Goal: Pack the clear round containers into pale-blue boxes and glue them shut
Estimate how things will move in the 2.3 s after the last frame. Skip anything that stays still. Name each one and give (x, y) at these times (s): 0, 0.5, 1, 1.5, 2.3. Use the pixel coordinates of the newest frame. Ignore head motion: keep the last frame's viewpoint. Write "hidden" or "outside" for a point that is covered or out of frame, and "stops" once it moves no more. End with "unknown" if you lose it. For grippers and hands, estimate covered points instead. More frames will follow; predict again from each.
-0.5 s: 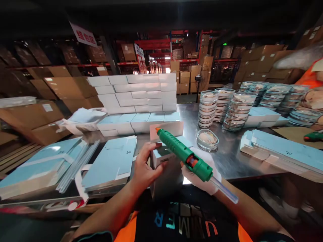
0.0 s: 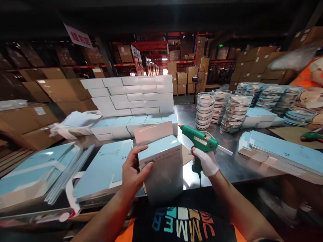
pale-blue cardboard box: (161, 167) (167, 164) (173, 161) (169, 162) (165, 162)

